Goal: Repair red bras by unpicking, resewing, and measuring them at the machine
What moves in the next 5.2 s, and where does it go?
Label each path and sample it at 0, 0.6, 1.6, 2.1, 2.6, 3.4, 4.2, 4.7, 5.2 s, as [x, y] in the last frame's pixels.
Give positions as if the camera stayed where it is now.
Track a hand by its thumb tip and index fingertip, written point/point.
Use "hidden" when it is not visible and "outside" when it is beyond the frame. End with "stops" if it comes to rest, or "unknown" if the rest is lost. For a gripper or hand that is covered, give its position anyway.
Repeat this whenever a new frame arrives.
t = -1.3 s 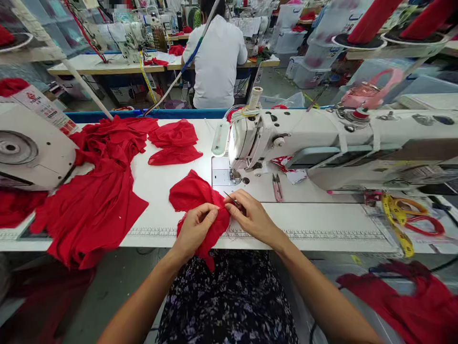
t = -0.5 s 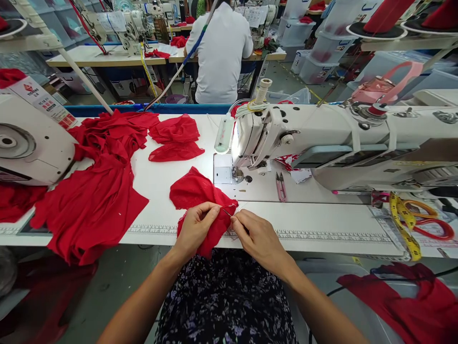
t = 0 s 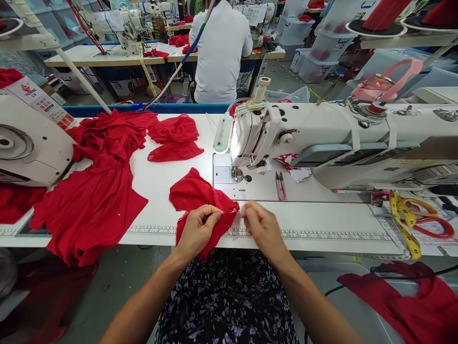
thin dark unpicking awl: [236, 209] [242, 200] [246, 201] hidden hidden hidden [242, 220] stops
left hand: [222, 212]/[225, 218] [222, 211]/[227, 215] [223, 211]/[227, 218] [216, 218]/[224, 222] [216, 224]/[222, 224] [220, 218]/[223, 219] stops
right hand: [247, 205]/[246, 218] [229, 200]/[235, 208] [234, 202]/[238, 209] [255, 201]/[259, 208] [237, 216]/[232, 217] [237, 221]/[229, 222] [232, 216]/[226, 217] [233, 215]/[224, 214] [228, 219]/[229, 225]

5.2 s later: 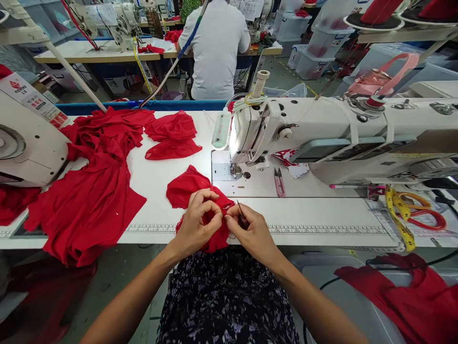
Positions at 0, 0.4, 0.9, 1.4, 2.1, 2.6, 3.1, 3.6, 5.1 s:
red lace bra: [198, 203] [198, 202] [199, 202] [201, 200] [201, 202] [201, 202] [206, 204] [207, 203] [208, 201]
thin dark unpicking awl: [242, 216] [242, 215] [242, 212] [244, 212] [252, 213] [258, 213] [266, 211] [268, 214] [259, 248]
pink thread snips: [279, 183] [279, 183] [279, 183] [279, 183] [286, 188] [246, 208] [255, 204] [255, 207] [253, 221]
left hand: [218, 212]/[219, 217] [217, 211]/[216, 219] [225, 215]/[220, 219] [221, 213]/[222, 218] [221, 213]/[221, 218] [218, 213]/[222, 219] [230, 213]/[231, 216] [232, 212]/[233, 218] [232, 214]/[234, 219]
right hand: [227, 216]/[229, 221] [226, 216]/[229, 221] [227, 214]/[231, 221] [232, 214]/[236, 222] [290, 198]/[286, 196] [230, 211]/[232, 218] [240, 210]/[241, 215] [244, 211]/[244, 214] [262, 229]/[262, 221]

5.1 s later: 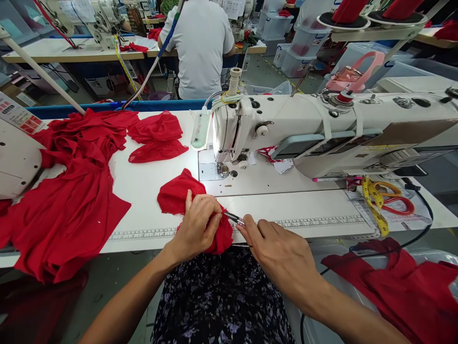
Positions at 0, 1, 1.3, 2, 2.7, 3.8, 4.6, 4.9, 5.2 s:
red lace bra: [193, 203] [193, 202] [193, 202] [189, 205] [150, 296] [210, 204] [208, 201] stops
thin dark unpicking awl: [245, 246] hidden hidden [241, 209] hidden [233, 236] [219, 228] [214, 225] [214, 224]
pink thread snips: [237, 220] [266, 193] [269, 195] stops
left hand: [218, 214]/[220, 219] [212, 210]/[217, 213] [213, 210]/[218, 214] [204, 230]/[203, 226] [93, 322]/[126, 297] [201, 250]/[201, 226] [208, 247]/[203, 224] [207, 242]/[200, 217] [204, 235]/[197, 215]
right hand: [247, 227]/[248, 219] [265, 195]/[271, 186] [225, 213]/[220, 213] [220, 208]/[219, 211] [192, 273]/[203, 263] [223, 224]/[216, 216] [211, 207]/[206, 207] [210, 217]/[202, 215] [209, 217]/[203, 215]

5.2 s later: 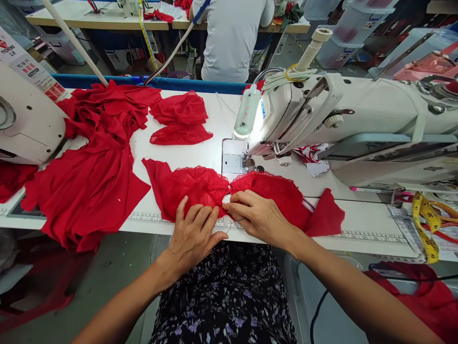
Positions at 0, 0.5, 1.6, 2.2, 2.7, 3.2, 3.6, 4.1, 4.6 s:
red lace bra: [231, 196] [231, 196] [230, 194] [231, 195] [232, 197] [257, 265] [239, 230] [242, 230] [237, 228]
thin dark unpicking awl: [238, 221] [234, 207] [236, 229] [235, 231] [244, 239] hidden hidden hidden hidden
left hand: [226, 230]/[220, 208] [225, 229]/[220, 207] [206, 237]/[206, 221] [210, 234]/[203, 210] [178, 236]/[182, 221] [124, 225]/[130, 225] [185, 192]/[184, 192] stops
right hand: [233, 212]/[225, 208] [239, 200]/[221, 198] [228, 219]/[218, 212] [236, 216]/[216, 211] [247, 220]/[225, 211] [386, 246]/[374, 239] [315, 213]/[306, 213] [311, 215]/[304, 211] [304, 208]/[300, 203]

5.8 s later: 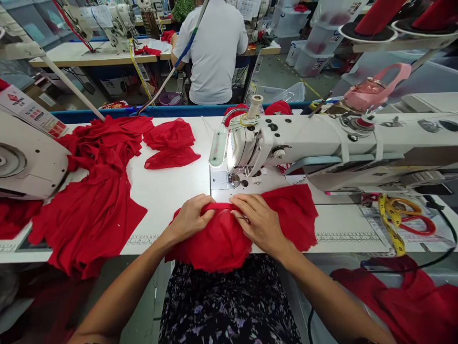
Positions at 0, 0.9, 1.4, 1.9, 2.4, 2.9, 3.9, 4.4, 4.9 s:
red lace bra: [236, 231] [243, 231] [245, 231] [244, 232] [241, 235] [242, 232] [240, 235] [236, 235] [119, 218]
thin dark unpicking awl: hidden [252, 204] [257, 201] [250, 206] [251, 209] [251, 215] [251, 228] [246, 229] [240, 223]
left hand: [212, 209]/[216, 211] [233, 218]/[231, 209] [232, 214]/[231, 212] [229, 216]/[227, 219] [229, 213]/[228, 219] [228, 205]/[221, 217] [233, 218]/[235, 214] [229, 213]/[233, 215] [139, 147]/[140, 143]
right hand: [235, 211]/[227, 202] [233, 206]/[226, 200] [237, 202]/[232, 199] [239, 206]/[230, 201] [238, 209]/[229, 203] [243, 206]/[234, 200] [240, 214]/[236, 217] [243, 217]/[235, 214] [140, 181]/[145, 181]

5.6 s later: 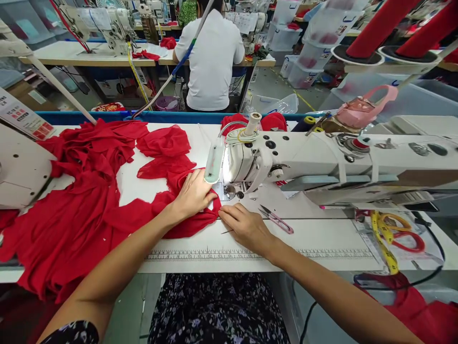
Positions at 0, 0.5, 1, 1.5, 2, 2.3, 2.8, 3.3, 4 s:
red lace bra: [175, 203] [177, 200] [176, 194] [176, 194] [176, 191] [177, 193] [174, 191] [174, 192] [169, 208]
thin dark unpicking awl: [228, 231] [231, 233] [233, 223] [234, 224] [233, 221] [235, 214] [233, 216] [237, 218] [275, 228]
left hand: [216, 192]/[217, 186] [217, 212]/[221, 207] [221, 201]/[220, 202] [221, 202]/[220, 204] [221, 199]/[220, 198] [216, 204]/[224, 201] [212, 202]/[223, 202] [216, 195]/[222, 192] [206, 218]/[210, 217]
right hand: [226, 217]/[219, 213] [229, 217]/[222, 213] [235, 210]/[226, 203] [235, 212]/[225, 204] [235, 211]/[226, 201] [241, 206]/[228, 195] [238, 208]/[226, 195] [238, 206]/[233, 201] [279, 220]/[276, 215]

